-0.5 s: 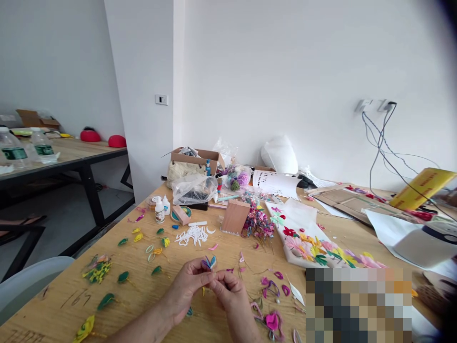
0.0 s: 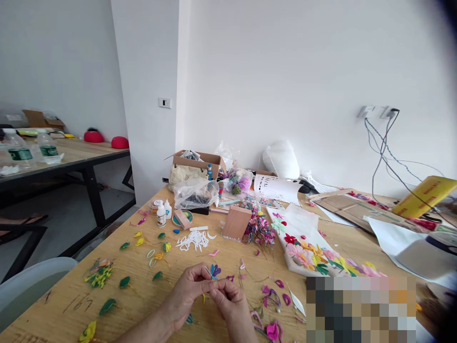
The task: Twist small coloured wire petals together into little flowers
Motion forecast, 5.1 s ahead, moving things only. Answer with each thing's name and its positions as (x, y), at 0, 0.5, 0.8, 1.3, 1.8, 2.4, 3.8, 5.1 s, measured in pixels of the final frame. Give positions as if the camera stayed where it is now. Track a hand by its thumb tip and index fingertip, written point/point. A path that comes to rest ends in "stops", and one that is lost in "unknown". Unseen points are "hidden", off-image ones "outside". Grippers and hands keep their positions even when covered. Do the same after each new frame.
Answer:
right hand: (211, 287)/(210, 293) (211, 289)/(209, 298) (214, 288)/(213, 294) (212, 291)/(211, 300) (212, 292)/(211, 303) (212, 295)/(209, 300) stops

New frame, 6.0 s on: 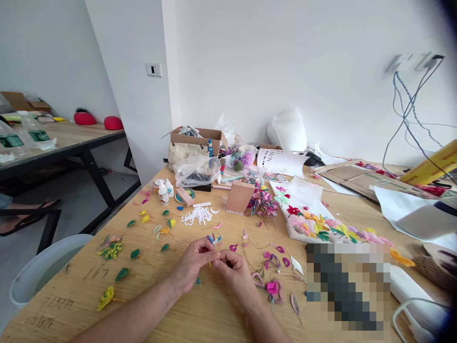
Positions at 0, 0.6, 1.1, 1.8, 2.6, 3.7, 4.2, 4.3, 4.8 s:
small blue and purple wire flower: (214, 240) (216, 239) (213, 239) (215, 239) (211, 239) (214, 235) (210, 236) (210, 235) (208, 232)
right hand: (212, 259)/(213, 266) (215, 258)/(217, 264) (213, 259)/(214, 266) (216, 258)/(217, 264) (213, 261)/(215, 266) (216, 257)/(218, 265) (213, 258)/(215, 264) (215, 257)/(217, 263) (221, 253)/(223, 261)

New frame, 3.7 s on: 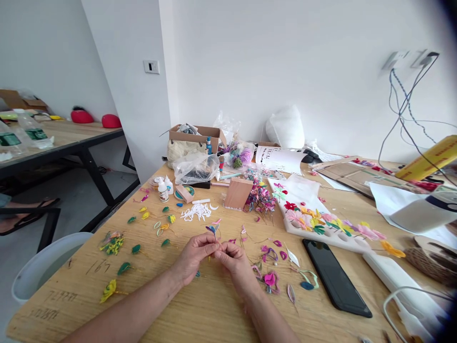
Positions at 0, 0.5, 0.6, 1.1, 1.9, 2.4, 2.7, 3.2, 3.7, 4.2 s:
small blue and purple wire flower: (213, 230) (209, 231) (210, 229) (207, 227) (206, 225) (203, 223) (202, 223) (201, 225) (203, 226) (205, 227)
red-handled scissors: hidden hidden hidden outside outside outside outside (217, 297) (217, 283) (232, 284)
left hand: (220, 245)/(218, 250) (219, 247)/(212, 250) (219, 245)/(214, 250) (216, 241)/(211, 246) (216, 243)/(210, 243) (213, 240)/(208, 241) (212, 240)/(209, 241) (212, 242)/(207, 246) stops
right hand: (215, 250)/(217, 258) (213, 251)/(214, 257) (214, 250)/(216, 256) (220, 246)/(222, 254) outside outside unknown

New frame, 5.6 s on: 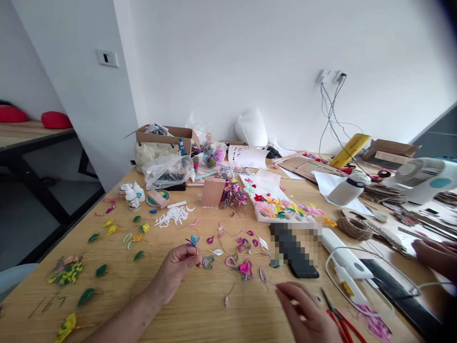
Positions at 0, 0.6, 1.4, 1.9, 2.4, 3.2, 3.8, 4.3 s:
small blue and purple wire flower: (193, 242) (201, 256) (241, 204) (236, 210) (234, 216) (228, 209) hidden hidden
left hand: (201, 257)/(197, 263) (203, 261)/(205, 267) (205, 267)/(204, 276) (206, 266)/(204, 276) (205, 268)/(204, 277) (204, 268)/(204, 277) (195, 252)/(195, 264) (206, 283)/(214, 278)

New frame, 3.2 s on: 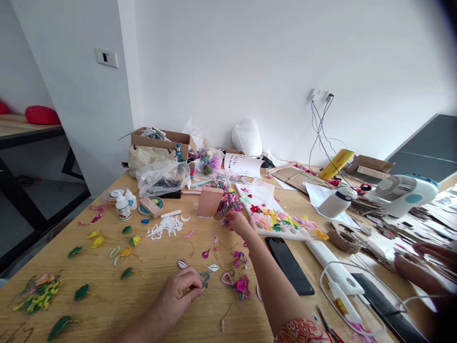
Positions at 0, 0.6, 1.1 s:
left hand: (201, 288)/(200, 300) (192, 272)/(192, 286) (203, 307)/(211, 301)
right hand: (224, 221)/(224, 219) (227, 254)/(217, 247) (244, 316)/(243, 324)

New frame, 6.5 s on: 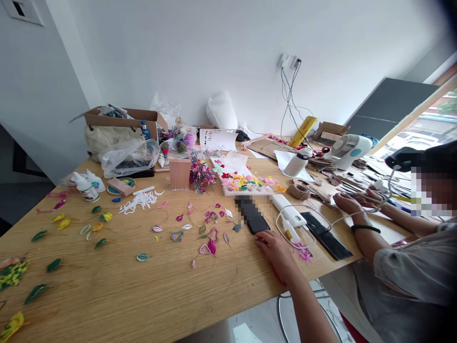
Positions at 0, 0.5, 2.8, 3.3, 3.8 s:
right hand: (258, 240)/(253, 238) (257, 239)/(253, 243) (261, 247)/(253, 245) (267, 236)/(261, 239) outside/(149, 337)

